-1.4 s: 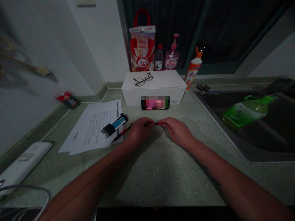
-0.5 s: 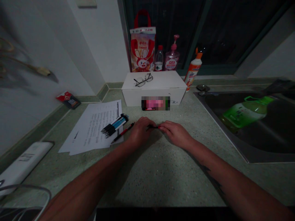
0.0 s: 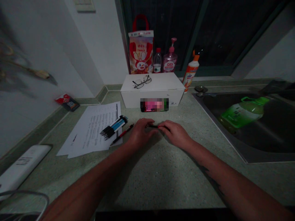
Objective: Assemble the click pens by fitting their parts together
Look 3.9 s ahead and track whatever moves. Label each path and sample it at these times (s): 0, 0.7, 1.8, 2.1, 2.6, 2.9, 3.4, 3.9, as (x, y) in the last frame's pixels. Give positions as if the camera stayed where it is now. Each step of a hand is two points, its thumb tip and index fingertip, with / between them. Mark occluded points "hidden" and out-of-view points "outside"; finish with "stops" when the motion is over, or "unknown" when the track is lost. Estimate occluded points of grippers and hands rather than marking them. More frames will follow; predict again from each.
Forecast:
red click pen: (157, 127) (157, 126) (157, 127) (160, 123) (161, 124) (161, 123) (172, 120) (182, 118)
left hand: (154, 129)/(154, 125) (152, 126)/(152, 126) (151, 128)/(154, 127) (153, 128)/(154, 127) (155, 131)/(155, 129) (155, 131)/(155, 130) (155, 130)/(155, 126) (132, 124)/(132, 124)
right hand: (160, 128)/(158, 130) (161, 127)/(159, 128) (160, 127)/(159, 129) (167, 117)/(167, 113) (168, 116)/(168, 107) (168, 117)/(167, 109) (170, 115)/(171, 108) (180, 121)/(182, 114)

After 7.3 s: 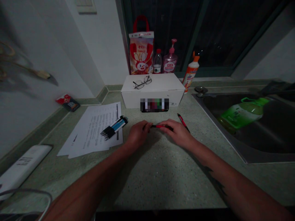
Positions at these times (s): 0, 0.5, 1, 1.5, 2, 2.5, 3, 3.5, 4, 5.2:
red click pen: (160, 126) (158, 128) (157, 128) (160, 128) (159, 129) (163, 125) (161, 129) (159, 127) (158, 129) (159, 134)
black pen grip section: hidden hidden hidden hidden hidden (150, 128) (144, 126) (144, 126) (149, 129) (152, 136)
thin white ink refill: hidden hidden hidden hidden hidden (157, 126) (152, 121) (152, 121) (157, 126) (162, 139)
left hand: (150, 124)/(149, 132) (151, 122)/(149, 135) (151, 122)/(148, 136) (150, 121)/(148, 136) (155, 130)/(156, 130) (152, 129)/(155, 128) (147, 125)/(149, 124) (147, 125)/(150, 125) (152, 128)/(154, 127) (157, 136)/(159, 136)
right hand: (161, 127)/(159, 130) (161, 127)/(159, 131) (160, 127)/(157, 130) (160, 128)/(158, 129) (159, 129)/(157, 130) (163, 125)/(160, 125) (164, 129)/(159, 130) (160, 128)/(157, 128) (159, 127)/(156, 124) (168, 137)/(168, 137)

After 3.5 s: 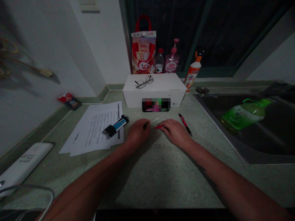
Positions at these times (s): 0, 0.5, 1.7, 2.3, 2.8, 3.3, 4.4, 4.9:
red click pen: (160, 127) (159, 129) (160, 134) stops
black pen grip section: (146, 125) (150, 128) (153, 135) (157, 126) (161, 125) (162, 127) (158, 145) (162, 126)
thin white ink refill: (153, 121) (159, 125) (163, 138) stops
left hand: (148, 125)/(151, 125) (153, 128)/(156, 126) (158, 135)/(160, 135) (157, 130)/(158, 126) (154, 126)/(155, 126) (154, 127)/(155, 128) (149, 132)/(151, 132) (154, 126)/(155, 127)
right hand: (161, 128)/(158, 127) (160, 126)/(157, 124) (169, 137)/(169, 137) (163, 129)/(160, 130) (163, 126)/(163, 125) (161, 129)/(160, 126) (158, 148)/(155, 144) (165, 127)/(161, 126)

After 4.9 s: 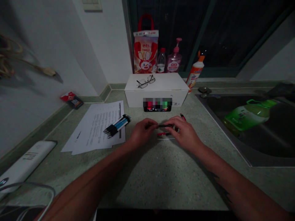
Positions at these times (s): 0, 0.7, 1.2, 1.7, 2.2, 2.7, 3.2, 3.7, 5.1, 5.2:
black pen grip section: (164, 126) (163, 126) (164, 127) (164, 127) (163, 128) (169, 137) (168, 146) stops
left hand: (156, 126)/(156, 127) (157, 127)/(157, 127) (157, 127)/(158, 127) (157, 127)/(158, 127) (158, 127)/(158, 128) (161, 136)/(162, 136) (157, 136)/(157, 137) (155, 135)/(154, 137) (155, 129)/(158, 129) (156, 129)/(159, 130)
right hand: (166, 127)/(163, 126) (165, 128)/(163, 127) (164, 128)/(163, 126) (164, 129)/(163, 127) (164, 128)/(163, 130) (167, 128)/(166, 131) (170, 138)/(170, 140) (172, 137)/(172, 139) (168, 132)/(167, 132) (167, 132)/(166, 131)

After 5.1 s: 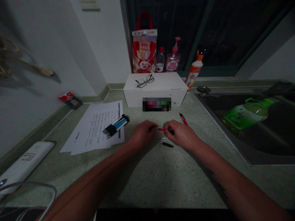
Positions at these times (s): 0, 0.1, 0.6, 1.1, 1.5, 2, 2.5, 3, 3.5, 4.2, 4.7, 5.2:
red click pen: (165, 130) (165, 129) (162, 129) (166, 126) (172, 122) (165, 125) (170, 122) (169, 121) (169, 122) (164, 127) stops
black pen grip section: (167, 145) (167, 145) (167, 145) (167, 145) (167, 145) (167, 145) (171, 148) (150, 118) (152, 121) (157, 126) (156, 126) (159, 126)
thin white ink refill: (164, 138) (164, 138) (164, 138) (166, 139) (159, 122) (159, 125) (165, 117) (161, 119) (162, 121) hidden hidden hidden
left hand: (154, 128)/(157, 128) (155, 129)/(158, 129) (158, 130)/(158, 129) (160, 138)/(159, 139) (147, 123)/(149, 126) (160, 130)/(158, 124) (169, 149)/(167, 148) (149, 120)/(152, 119) (150, 122)/(153, 121) (156, 127)/(159, 126) (156, 127)/(156, 124) (155, 125)/(155, 125)
right hand: (167, 131)/(166, 131) (167, 131)/(166, 131) (165, 130)/(161, 129) (168, 127)/(166, 126) (175, 123)/(172, 123) (168, 126)/(163, 123) (169, 122)/(166, 119) (171, 123)/(164, 120) (172, 124)/(164, 121) (165, 128)/(160, 126) (165, 128)/(161, 127) (165, 127)/(163, 128)

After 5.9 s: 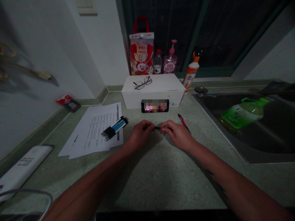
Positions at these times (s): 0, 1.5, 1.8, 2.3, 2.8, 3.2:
red click pen: (162, 128) (165, 124) (165, 124) (182, 120) (186, 118) (185, 117)
left hand: (153, 127)/(153, 127) (157, 133)/(156, 132) (156, 134)/(157, 132) (157, 132)/(158, 128) (135, 121)/(135, 120) (126, 122)/(126, 123)
right hand: (164, 128)/(162, 129) (169, 118)/(168, 111) (169, 118)/(167, 112) (181, 112)/(182, 103) (185, 119)/(186, 114) (184, 119)/(186, 117)

